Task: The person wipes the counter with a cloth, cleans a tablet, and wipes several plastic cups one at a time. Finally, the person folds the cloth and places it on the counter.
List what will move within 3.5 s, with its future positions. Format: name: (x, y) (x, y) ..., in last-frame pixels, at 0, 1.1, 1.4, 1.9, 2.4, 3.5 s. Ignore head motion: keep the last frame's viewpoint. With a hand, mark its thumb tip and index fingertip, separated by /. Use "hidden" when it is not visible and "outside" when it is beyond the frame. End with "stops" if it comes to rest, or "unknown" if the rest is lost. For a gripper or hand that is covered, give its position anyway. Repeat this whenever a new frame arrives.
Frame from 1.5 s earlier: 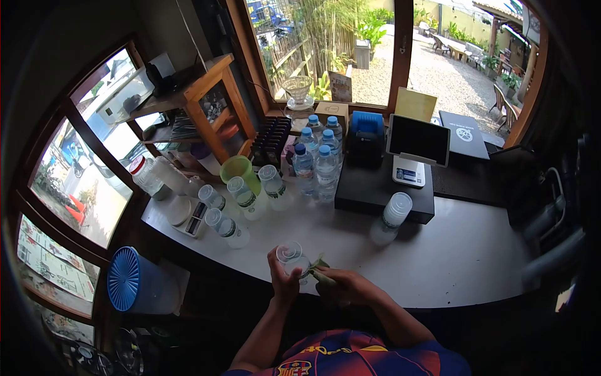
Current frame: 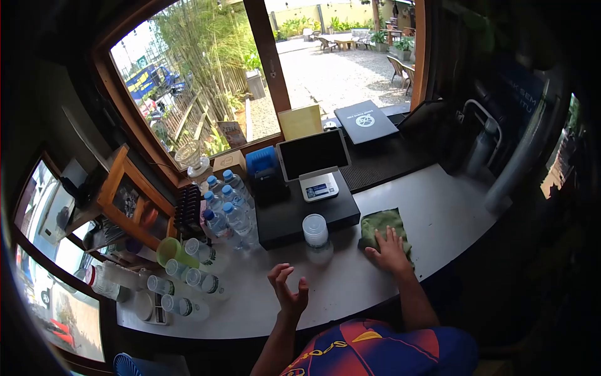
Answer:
green cloth: (384, 232) (400, 263) (419, 233) (386, 250) (395, 237) (374, 259)
left hand: (304, 279)/(293, 271) (384, 268)/(383, 256) (384, 255)/(384, 250) (355, 291)/(357, 283) (342, 251)/(342, 246) (336, 261)/(330, 259)
right hand: (367, 247)/(378, 227) (402, 245)/(400, 241) (443, 187)/(442, 187) (439, 252)/(438, 248) (441, 211)/(438, 209) (407, 236)/(409, 235)

